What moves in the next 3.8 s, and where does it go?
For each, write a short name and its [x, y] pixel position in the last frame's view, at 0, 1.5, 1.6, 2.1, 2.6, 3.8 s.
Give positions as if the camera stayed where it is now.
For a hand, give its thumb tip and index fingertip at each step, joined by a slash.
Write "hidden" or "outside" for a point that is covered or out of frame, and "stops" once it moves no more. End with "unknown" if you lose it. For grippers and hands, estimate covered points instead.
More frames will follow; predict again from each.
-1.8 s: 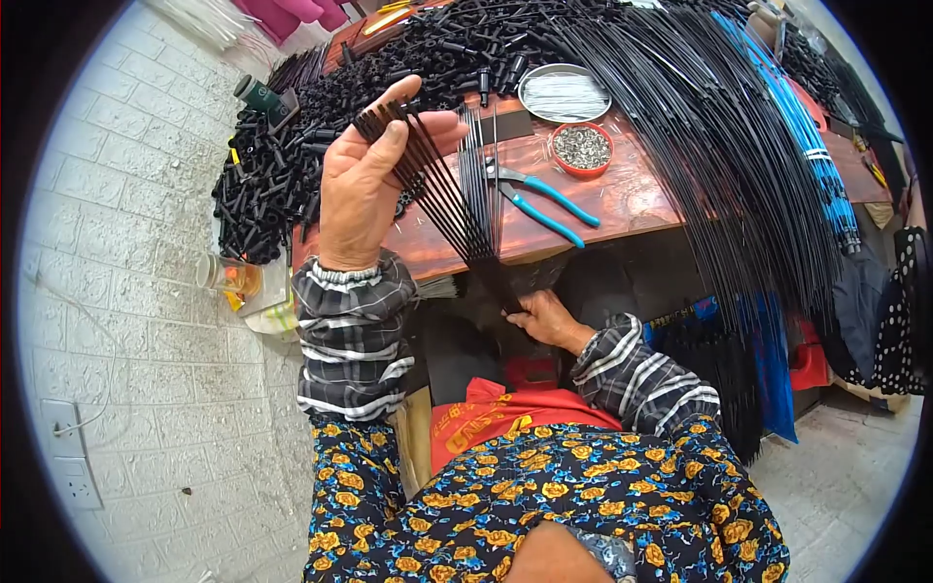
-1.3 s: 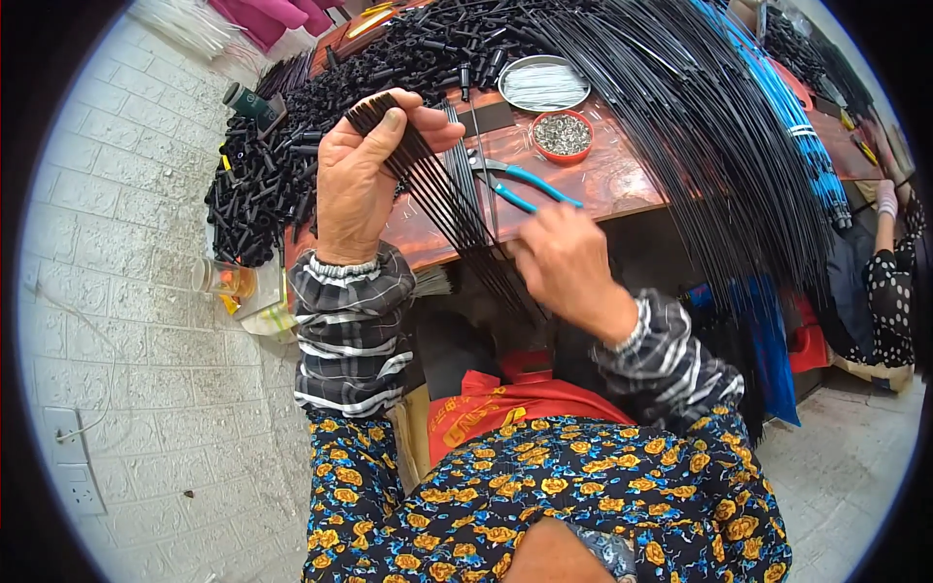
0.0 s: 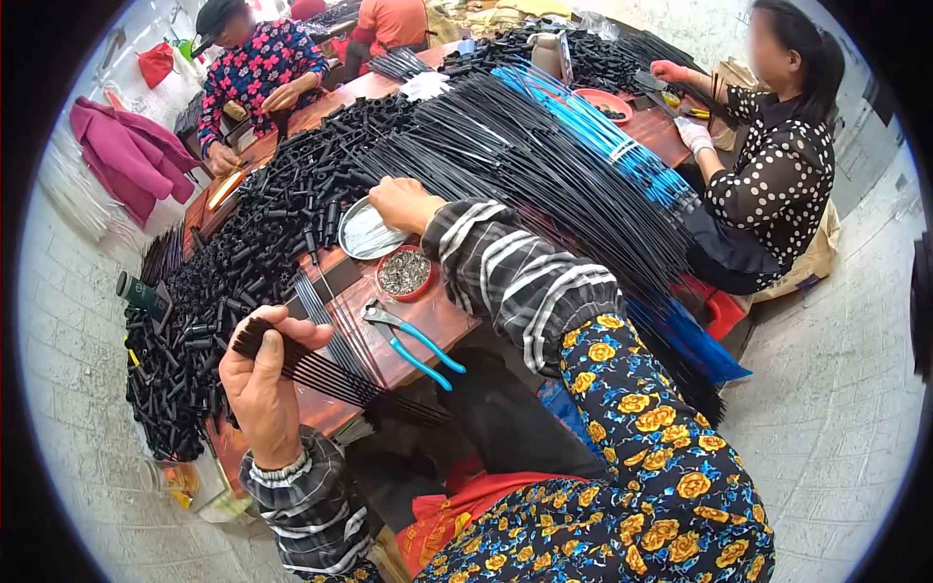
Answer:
thin silver wire: hidden [293, 293] [291, 293] [296, 285] [304, 280] [306, 278]
left hand: [268, 330]/[282, 308] [285, 314]/[304, 302] [285, 317]/[304, 304] [294, 312]/[311, 287] [319, 305]/[333, 281] [310, 298]/[329, 276]
right hand: [386, 209]/[384, 207] [352, 277]/[301, 277] [349, 278]/[298, 282] [340, 243]/[293, 259] [337, 259]/[309, 273] [318, 266]/[280, 252]

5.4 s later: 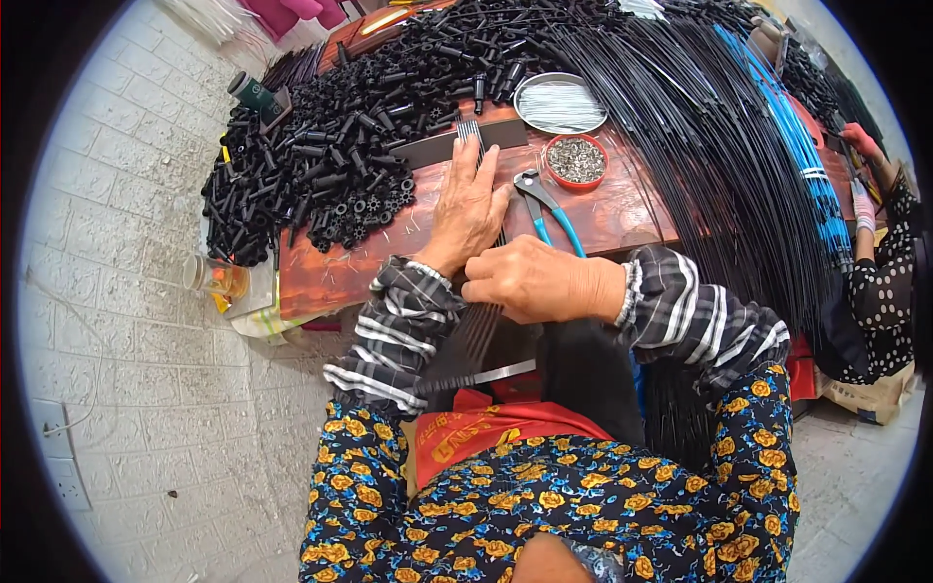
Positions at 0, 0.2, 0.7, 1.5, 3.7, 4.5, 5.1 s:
bundle of black umbrella ribs: [481, 313] [483, 316] [489, 259] [476, 278] [500, 280] stops
thin silver wire: [474, 379] [468, 389] [455, 243] [424, 284] [500, 361] [447, 306] [432, 321]
right hand: [485, 311]/[483, 292] [495, 318]/[493, 297] [616, 123]/[622, 122] [574, 105]/[572, 103] [487, 117]/[473, 111] [564, 95]/[560, 92] [511, 113]/[496, 107]

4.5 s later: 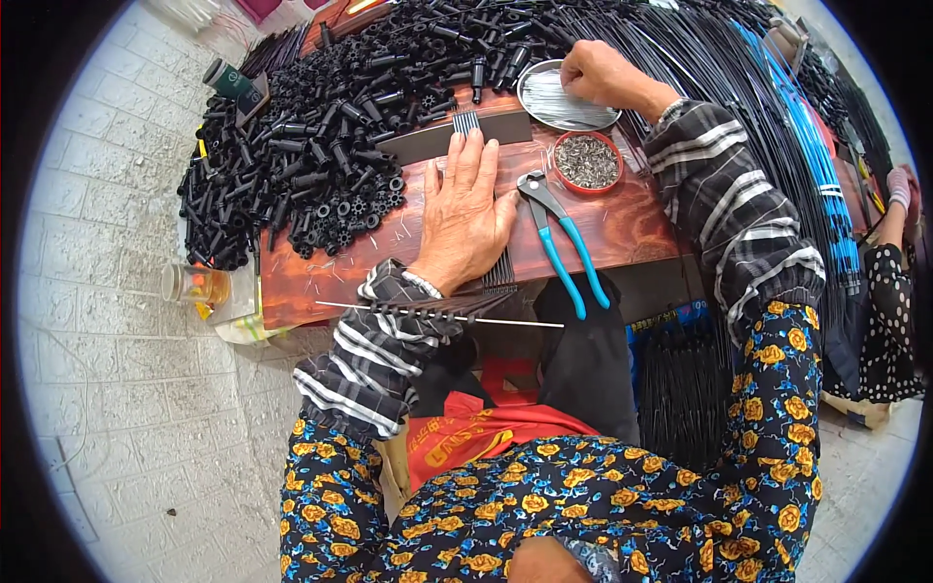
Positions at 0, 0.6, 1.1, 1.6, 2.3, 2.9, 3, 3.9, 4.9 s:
thin silver wire: [440, 316] [424, 333] [410, 347] [414, 346] [419, 344] hidden hidden hidden hidden
right hand: [573, 84]/[568, 80] [514, 102]/[497, 95] [509, 107]/[487, 100] [510, 107]/[491, 99] [519, 97]/[492, 96] [524, 95]/[489, 95] [525, 94]/[487, 94] [510, 99]/[481, 97] [507, 100]/[479, 98]

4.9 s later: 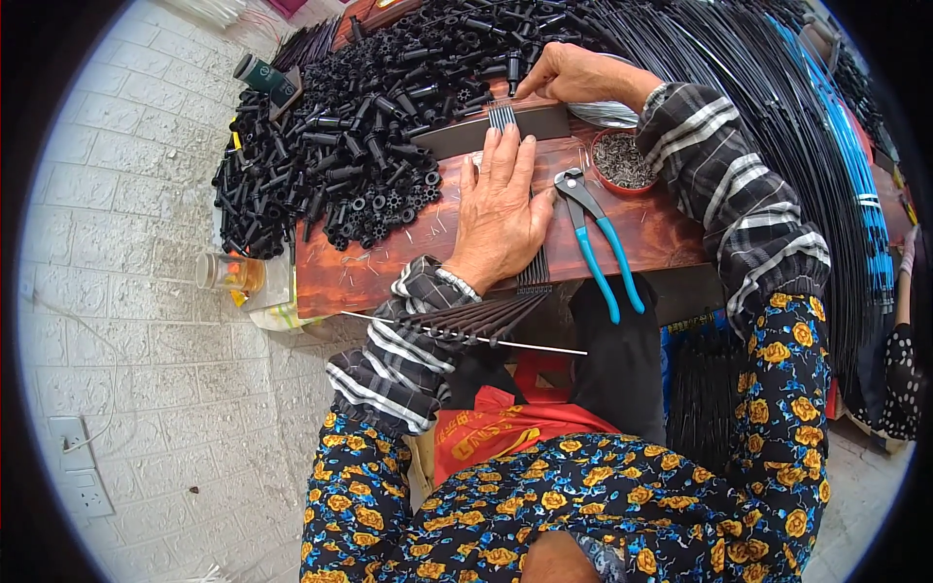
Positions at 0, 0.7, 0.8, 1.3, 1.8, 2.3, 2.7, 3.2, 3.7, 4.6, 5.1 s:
bundle of black umbrella ribs: hidden [530, 282] [529, 284] [514, 271] [463, 148] [458, 391] [376, 333] [405, 323] [557, 356] [508, 361] [501, 389]
thin silver wire: hidden [458, 327] [463, 314] hidden hidden hidden hidden [522, 304] hidden hidden [487, 352]
thin silver wire: [503, 102] [485, 103] [483, 106] hidden hidden hidden hidden [506, 300] hidden hidden [485, 366]
right hand: [544, 94]/[515, 91] [510, 94]/[493, 85] [515, 86]/[500, 74] [528, 324]/[506, 276] [437, 207]/[492, 196] [282, 359]/[379, 297] [443, 173]/[460, 177] [416, 334]/[406, 292] [611, 267]/[596, 263] [495, 400]/[496, 381] [491, 417]/[485, 406]

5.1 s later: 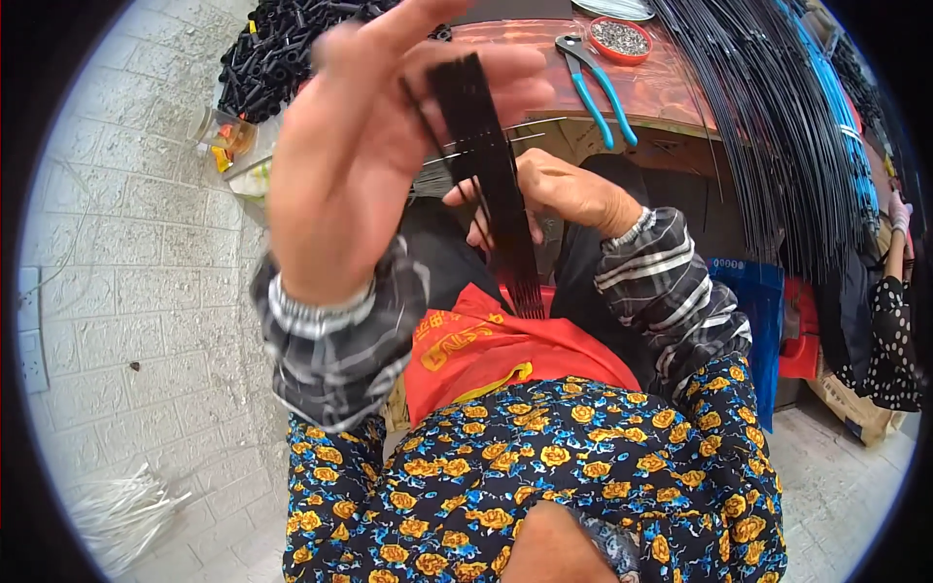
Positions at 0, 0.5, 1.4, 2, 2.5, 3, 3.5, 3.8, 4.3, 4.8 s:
bundle of black umbrella ribs: [499, 189] [510, 268] [523, 271] [523, 270] [522, 268] [523, 268] [520, 267] [516, 259] [519, 257] [518, 244]
thin silver wire: [488, 144] [485, 152] [509, 149] [496, 150] [499, 149] [492, 150] [487, 151] [486, 149] [498, 154] [501, 147]
thin silver wire: [484, 160] [464, 172] [495, 164] [496, 164] [499, 164] [498, 163] [493, 163] [487, 163] [499, 165] [502, 159]
left hand: [346, 18]/outside [466, 199]/[466, 185] [447, 165]/[452, 155] [426, 165]/[432, 160] [427, 161]/[466, 157] [466, 180]/[477, 173] [463, 182]/[465, 174] [465, 184]/[466, 174] [364, 129]/[370, 121] [365, 35]/[366, 25]
right hand: [488, 212]/[476, 222] [465, 227]/[485, 264] [478, 224]/[484, 252] [482, 221]/[484, 251] [482, 217]/[488, 253] [483, 222]/[483, 247] [482, 221]/[482, 245] [481, 213]/[478, 241] [489, 215]/[488, 243] [490, 202]/[490, 231]

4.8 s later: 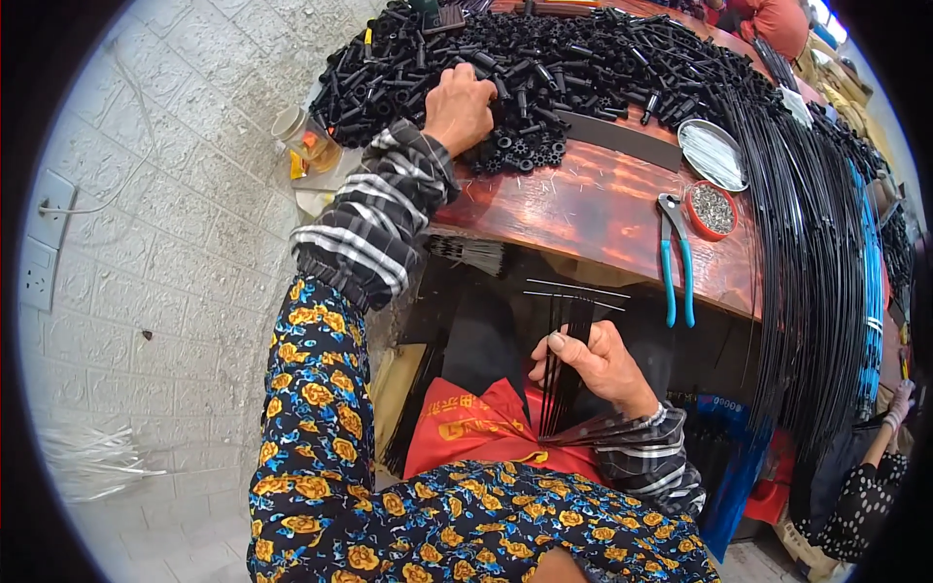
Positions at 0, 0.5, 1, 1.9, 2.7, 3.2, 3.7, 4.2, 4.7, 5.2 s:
black plastic umbrella runner: hidden [369, 162] [405, 168] [478, 185] [501, 254] [503, 253] [503, 248] [504, 249] [496, 260] [500, 259]
left hand: [484, 104]/[488, 92] [369, 130]/[373, 143] [415, 135]/[402, 134] [502, 206]/[497, 204] [535, 255]/[545, 234] [533, 255]/[541, 232] [538, 254]/[549, 232] [535, 254]/[547, 230] [530, 270]/[545, 235] [531, 276]/[547, 237]

